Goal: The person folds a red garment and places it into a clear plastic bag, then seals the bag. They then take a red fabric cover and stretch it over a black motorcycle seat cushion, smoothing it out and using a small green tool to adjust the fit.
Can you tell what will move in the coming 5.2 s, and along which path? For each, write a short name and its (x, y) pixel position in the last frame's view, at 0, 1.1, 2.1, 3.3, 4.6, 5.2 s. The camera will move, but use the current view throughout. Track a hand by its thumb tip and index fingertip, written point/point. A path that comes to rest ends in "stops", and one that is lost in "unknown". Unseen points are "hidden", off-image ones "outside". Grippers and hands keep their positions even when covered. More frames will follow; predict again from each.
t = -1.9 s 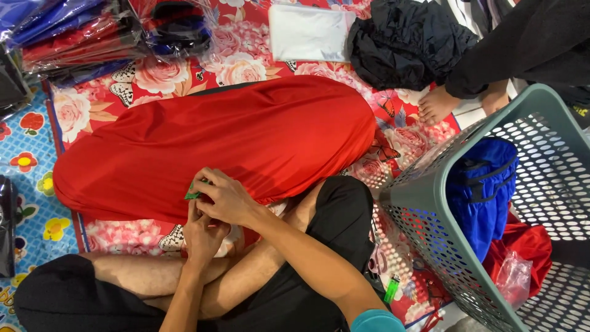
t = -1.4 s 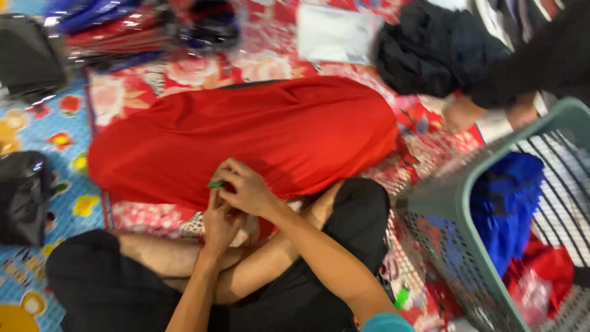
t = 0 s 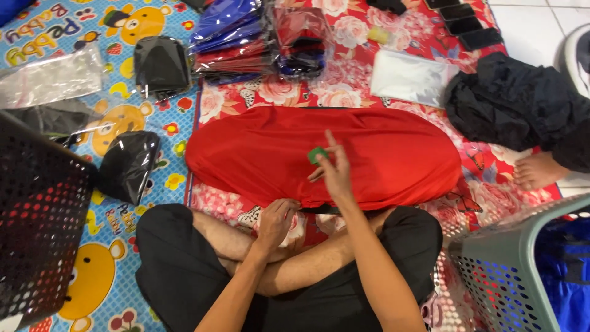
red fabric seat cover: (323, 155) (314, 153) (306, 151) (328, 155) (319, 150) (319, 152)
small green tool: (316, 155) (277, 160) (276, 160) (263, 165) (268, 152) (245, 174)
left hand: (295, 206)/(298, 209) (304, 210)/(296, 210) (307, 208)/(298, 208) (303, 209)/(293, 207) (291, 213)/(286, 209) (288, 220)/(282, 218)
right hand: (320, 155)/(322, 150) (278, 167)/(275, 162) (278, 168)/(274, 161) (267, 168)/(266, 168) (269, 159)/(268, 149) (248, 181)/(245, 173)

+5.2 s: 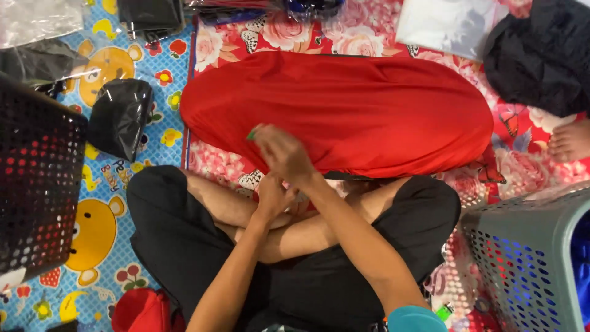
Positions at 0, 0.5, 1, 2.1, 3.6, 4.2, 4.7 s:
red fabric seat cover: (337, 113) (339, 125) (351, 130) (343, 124) (326, 126) (325, 126) (321, 129)
small green tool: (253, 135) (267, 143) (538, 116) (508, 139) (484, 196) (479, 202) hidden
left hand: (297, 185)/(291, 183) (288, 200)/(286, 183) (210, 144)/(216, 145) (207, 159)/(211, 158) (223, 155)/(214, 154) (227, 156)/(213, 154) (229, 157)/(215, 154)
right hand: (255, 143)/(252, 134) (270, 151)/(271, 144) (553, 127)/(543, 117) (507, 143)/(531, 137) (492, 193)/(497, 192) (484, 194)/(491, 193) (509, 202)/(519, 190)

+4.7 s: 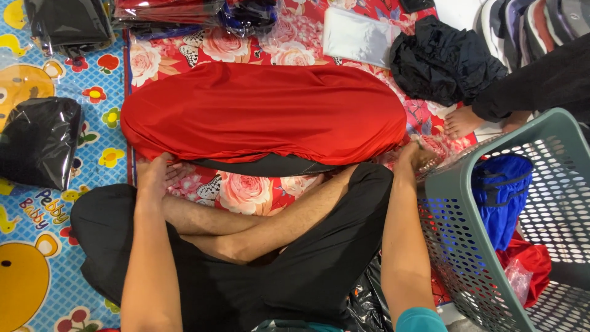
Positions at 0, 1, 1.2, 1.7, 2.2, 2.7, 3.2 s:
small green tool: hidden hidden hidden hidden hidden (275, 106) (240, 122)
left hand: (172, 155)/(153, 157) (265, 182)/(263, 180) (262, 177)/(260, 174) (228, 163)/(226, 171) (211, 173)/(226, 175) (212, 175)/(228, 170) (208, 167)/(228, 166)
right hand: (413, 145)/(417, 137) (280, 170)/(278, 168) (278, 172)/(277, 169) (282, 174)/(278, 166) (289, 169)/(285, 164) (269, 115)/(266, 92) (238, 123)/(233, 119)

